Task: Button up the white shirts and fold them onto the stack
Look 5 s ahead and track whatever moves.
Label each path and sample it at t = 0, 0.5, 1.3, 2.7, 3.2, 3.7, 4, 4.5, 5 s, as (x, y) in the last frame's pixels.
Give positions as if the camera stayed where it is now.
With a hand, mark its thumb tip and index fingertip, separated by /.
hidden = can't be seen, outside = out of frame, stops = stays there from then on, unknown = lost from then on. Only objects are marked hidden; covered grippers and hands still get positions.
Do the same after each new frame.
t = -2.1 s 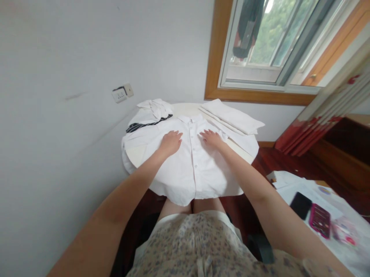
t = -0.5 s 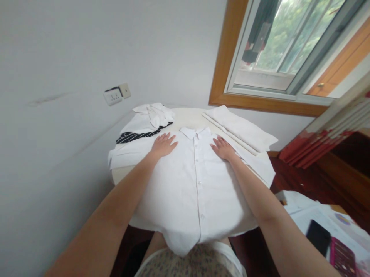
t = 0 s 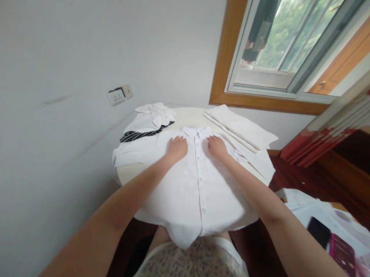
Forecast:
left hand: (184, 143)/(185, 139) (187, 154)/(186, 146) (131, 144)/(127, 139) (93, 159)/(91, 161) (187, 147)/(187, 137) (158, 140)/(161, 138) (159, 143)/(162, 141) (155, 140)/(159, 136) (149, 138)/(152, 133)
right hand: (209, 144)/(207, 140) (198, 149)/(202, 142) (205, 148)/(208, 142) unknown

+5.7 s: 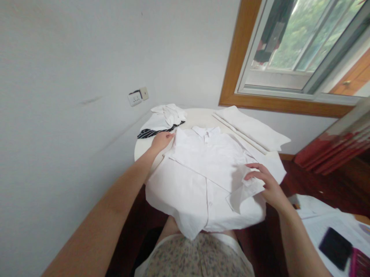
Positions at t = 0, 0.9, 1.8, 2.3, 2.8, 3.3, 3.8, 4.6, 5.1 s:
left hand: (174, 135)/(173, 138) (170, 130)/(168, 138) (171, 145)/(163, 152) (168, 145)/(165, 150) (171, 141)/(165, 146) (173, 138)/(169, 139) (171, 137)/(168, 138) (185, 150)/(184, 143) (179, 142)/(176, 136)
right hand: (247, 182)/(245, 181) (245, 190)/(244, 189) (246, 187)/(245, 186) (261, 181)/(260, 182) (275, 172)/(261, 169) (257, 188)/(256, 182) (263, 187)/(259, 181) (199, 171)/(203, 160) (215, 180)/(219, 167)

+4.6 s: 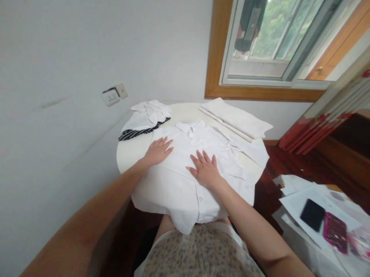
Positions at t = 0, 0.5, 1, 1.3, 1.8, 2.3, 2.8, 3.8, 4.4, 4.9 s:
left hand: (171, 149)/(171, 141) (165, 141)/(162, 135) (163, 137)/(157, 132) (162, 138)/(158, 132) (188, 146)/(191, 140) (180, 138)/(180, 132) (177, 134)/(176, 128) (174, 146)/(174, 138) (166, 145)/(162, 137) (162, 142)/(158, 136)
right hand: (187, 167)/(190, 156) (204, 174)/(207, 161) (212, 176)/(218, 162) (213, 176)/(218, 162) unknown

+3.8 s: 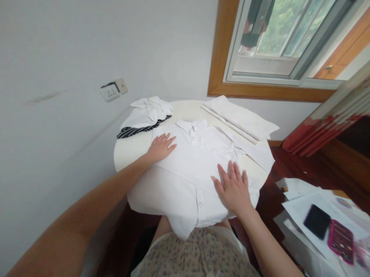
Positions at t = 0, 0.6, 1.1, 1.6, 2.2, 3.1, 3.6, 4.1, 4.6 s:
left hand: (175, 145)/(175, 137) (167, 144)/(163, 135) (163, 141)/(158, 134) (174, 156)/(176, 146) (160, 154)/(159, 145) (182, 146)/(180, 138) (182, 146)/(180, 138) (181, 146)/(181, 139) (203, 158)/(205, 162)

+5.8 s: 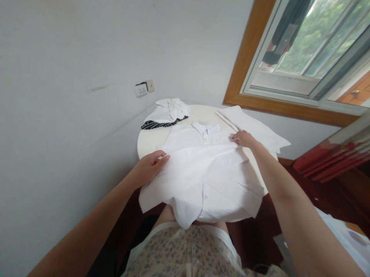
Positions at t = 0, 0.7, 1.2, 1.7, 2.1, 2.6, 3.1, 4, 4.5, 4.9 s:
left hand: (169, 156)/(166, 163) (170, 172)/(167, 181) (163, 170)/(161, 174) (160, 171)/(155, 177) (159, 169)/(154, 174) (156, 173)/(153, 175) (152, 176)/(150, 174) (181, 181)/(184, 169) (190, 190)/(191, 180) (187, 187)/(189, 187)

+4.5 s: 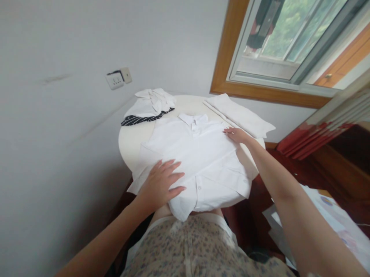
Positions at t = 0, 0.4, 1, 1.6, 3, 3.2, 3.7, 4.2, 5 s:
left hand: (182, 185)/(182, 175) (178, 182)/(181, 181) (169, 183)/(169, 181) (141, 183)/(139, 187) (135, 178)/(136, 180) (134, 174)/(126, 178) (187, 138)/(188, 132) (180, 133)/(178, 126) (173, 123)/(172, 118)
right hand: (227, 133)/(222, 132) (228, 133)/(222, 132) (222, 135)/(219, 133) (214, 139)/(215, 132) (206, 135)/(208, 129) (204, 132)/(208, 125) (190, 138)/(193, 129) (207, 129)/(211, 124) (210, 123)/(213, 120)

